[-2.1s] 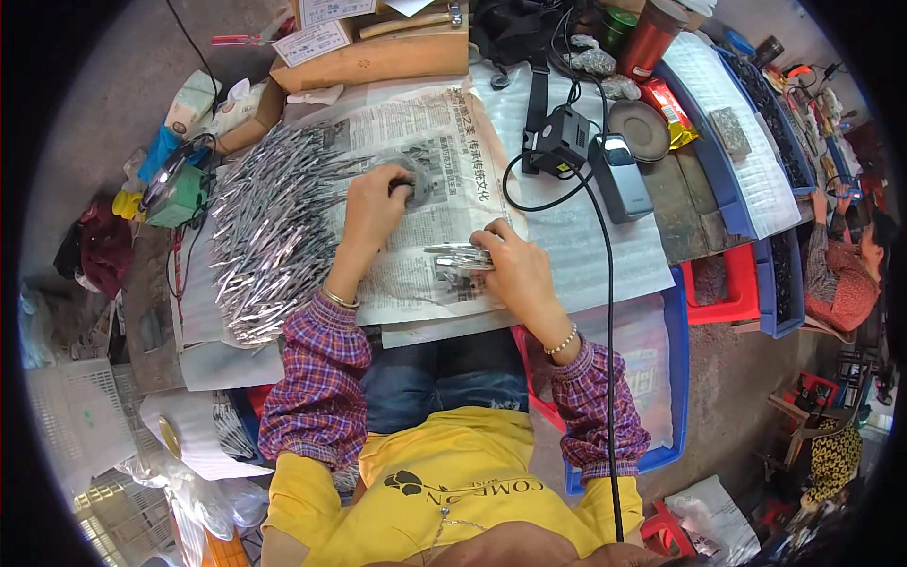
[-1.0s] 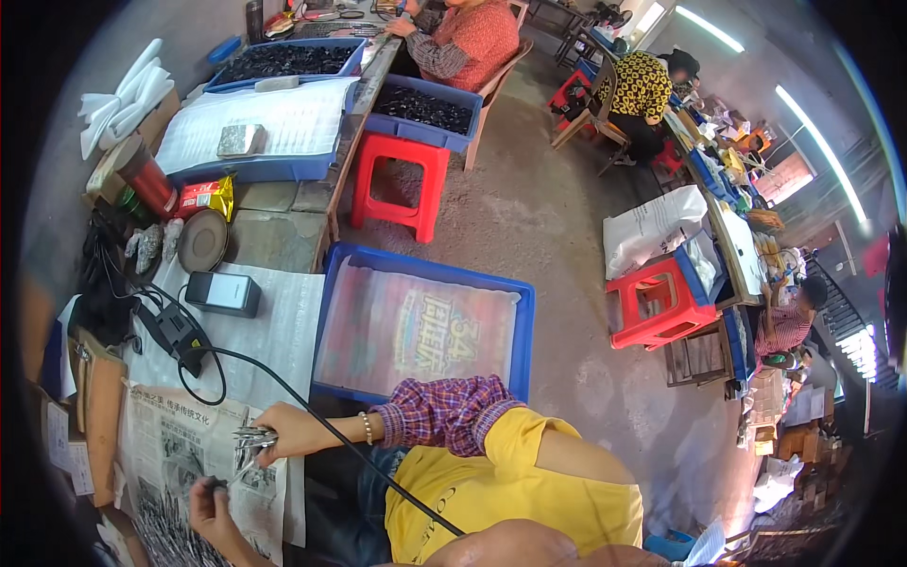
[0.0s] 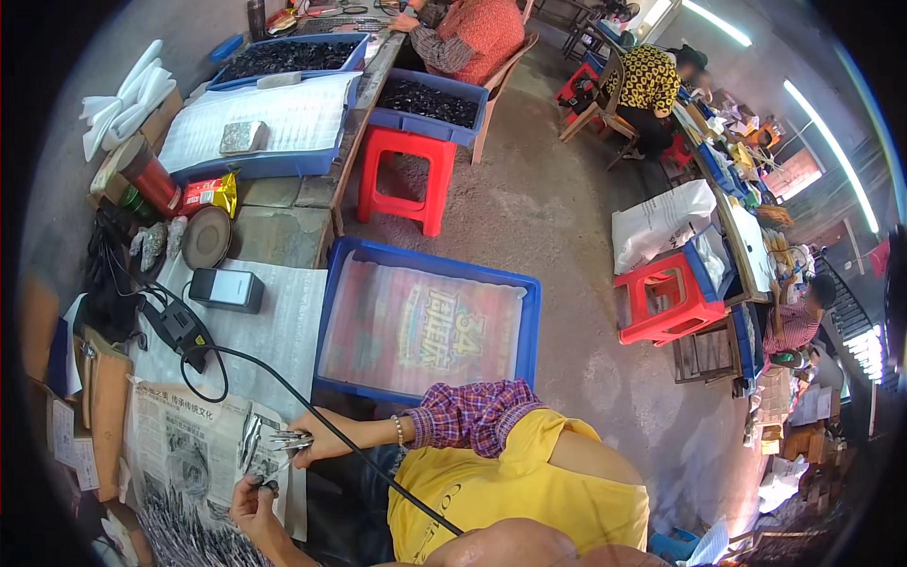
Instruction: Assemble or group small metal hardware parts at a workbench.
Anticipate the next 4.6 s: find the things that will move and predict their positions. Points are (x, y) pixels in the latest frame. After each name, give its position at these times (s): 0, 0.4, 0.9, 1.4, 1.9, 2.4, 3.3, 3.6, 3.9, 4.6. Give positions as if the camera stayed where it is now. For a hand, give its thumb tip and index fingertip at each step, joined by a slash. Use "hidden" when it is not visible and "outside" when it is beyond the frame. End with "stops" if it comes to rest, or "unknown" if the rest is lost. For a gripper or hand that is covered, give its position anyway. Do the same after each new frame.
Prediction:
bundle of slim metal parts: (291, 441) (299, 452) (325, 436) (329, 437) (339, 453) (334, 437) (308, 417) (287, 427) (257, 435) (287, 423)
small dark gray wad: (268, 486) (283, 479) (294, 462) (297, 469) (309, 479) (297, 472) (196, 456) (196, 453) (189, 467) (256, 480)
left hand: (265, 488)/(254, 474) (280, 484)/(272, 476) (295, 473)/(290, 461) (304, 475)/(296, 465) (312, 480)/(305, 474) (297, 473)/(295, 469) (199, 461)/(190, 451) (198, 458)/(192, 451) (188, 467)/(181, 458) (260, 489)/(254, 477)
right hand: (302, 462)/(299, 452) (314, 475)/(309, 467) (327, 460)/(317, 443) (332, 456)/(320, 445) (343, 449)/(322, 451) (335, 454)/(327, 444) (304, 431)/(305, 438) (284, 446)/(281, 442) (266, 423)/(243, 423) (294, 441)/(281, 435)

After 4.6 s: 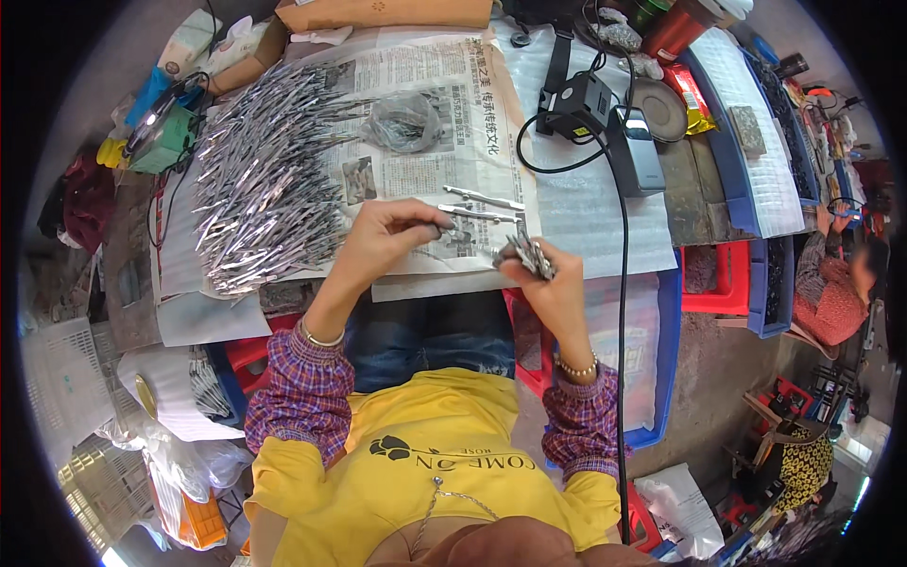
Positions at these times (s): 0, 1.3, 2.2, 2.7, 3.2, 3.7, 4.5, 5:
bundle of slim metal parts: (529, 257) (491, 307) (499, 274) (496, 283) (494, 282) (500, 286) (533, 310) (537, 309)
small dark gray wad: (441, 227) (450, 276) (446, 245) (441, 259) (454, 272) (461, 273) (449, 279) (415, 197)
left hand: (431, 234)/(443, 223) (449, 285)/(454, 274) (446, 247)/(451, 237) (445, 256)/(447, 251) (458, 271)/(458, 267) (466, 269)/(466, 265) (456, 270)/(459, 261) (409, 199)/(414, 188)
right hand: (508, 267)/(509, 250) (500, 317)/(495, 290) (496, 294)/(498, 285) (486, 306)/(488, 293) (484, 308)/(489, 293) (482, 316)/(482, 307) (517, 300)/(511, 308) (501, 322)/(501, 310)

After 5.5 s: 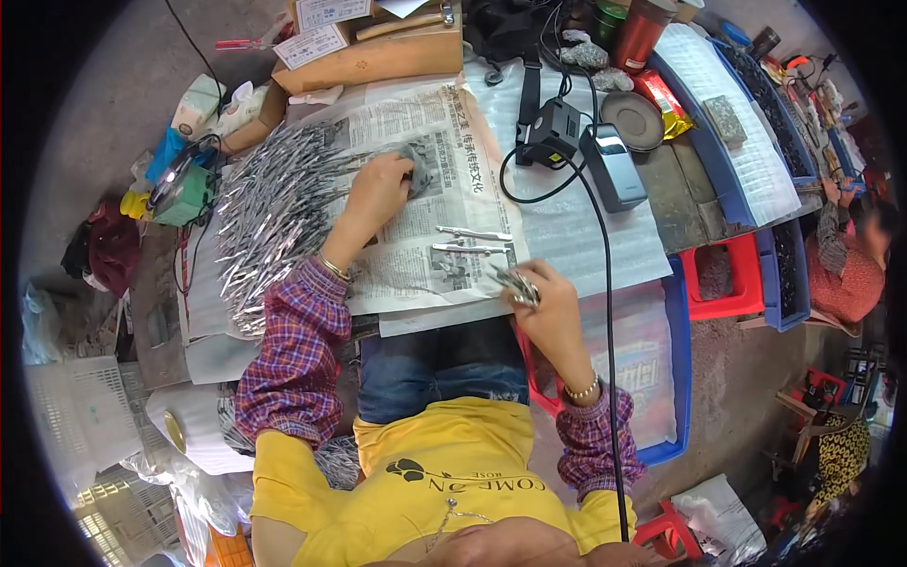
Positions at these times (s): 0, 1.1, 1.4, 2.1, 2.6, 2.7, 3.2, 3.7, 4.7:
bundle of slim metal parts: (517, 286) (516, 268) (516, 299) (504, 310) (510, 309) (511, 310) (515, 309) (548, 289) (511, 257)
small dark gray wad: (408, 176) (406, 216) (445, 277) (441, 284) (452, 290) (454, 291) (450, 281) (440, 240) (409, 177)
slim silver metal part: (473, 232) (473, 232) (473, 232) (473, 232) (473, 232) (473, 232) (473, 232) (473, 232) (467, 253)
left hand: (404, 179)/(411, 170) (404, 218)/(408, 209) (440, 279)/(442, 267) (443, 288)/(446, 277) (452, 289)/(454, 282) (455, 289)/(457, 282) (457, 280)/(457, 280) (436, 243)/(442, 234) (401, 182)/(406, 174)
right hand: (511, 294)/(510, 276) (496, 279)/(502, 268) (491, 307)/(497, 293) (483, 321)/(489, 304) (491, 321)/(493, 301) (492, 321)/(494, 299) (494, 324)/(496, 303) (519, 294)/(522, 280) (513, 259)/(509, 243)

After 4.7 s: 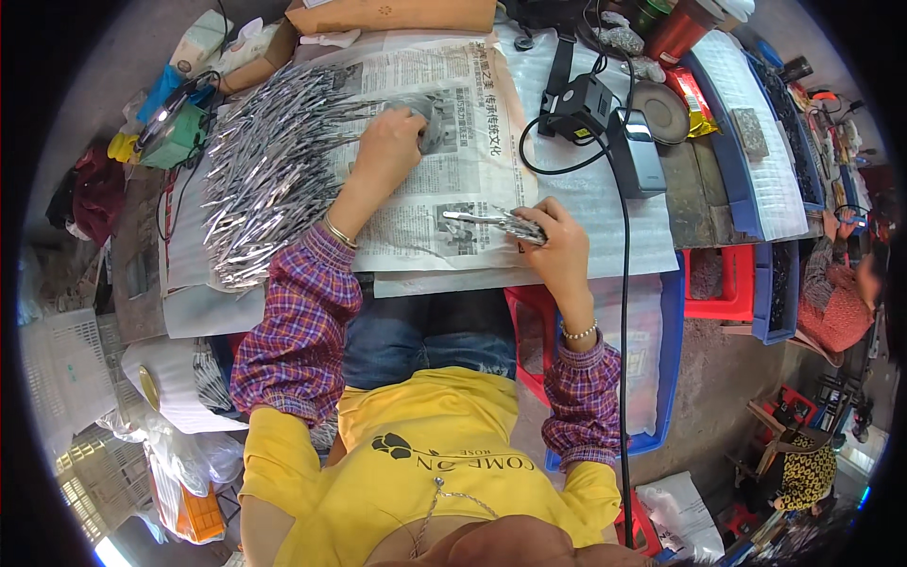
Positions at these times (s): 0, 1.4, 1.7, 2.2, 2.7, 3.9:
bundle of slim metal parts: (522, 228) (532, 229) (518, 241) (500, 289) (496, 288) (509, 286)
small dark gray wad: (422, 133) (432, 183) (449, 219) (452, 249) (448, 249) (459, 257)
left hand: (414, 137)/(419, 129) (424, 186)/(432, 165) (446, 222)/(452, 207) (449, 251)/(451, 240) (446, 249)/(451, 240) (463, 255)/(465, 253)
right hand: (524, 231)/(522, 213) (509, 228)/(505, 204) (503, 243)/(503, 221) (501, 293)/(488, 260) (499, 292)/(486, 263) (489, 288)/(492, 271)

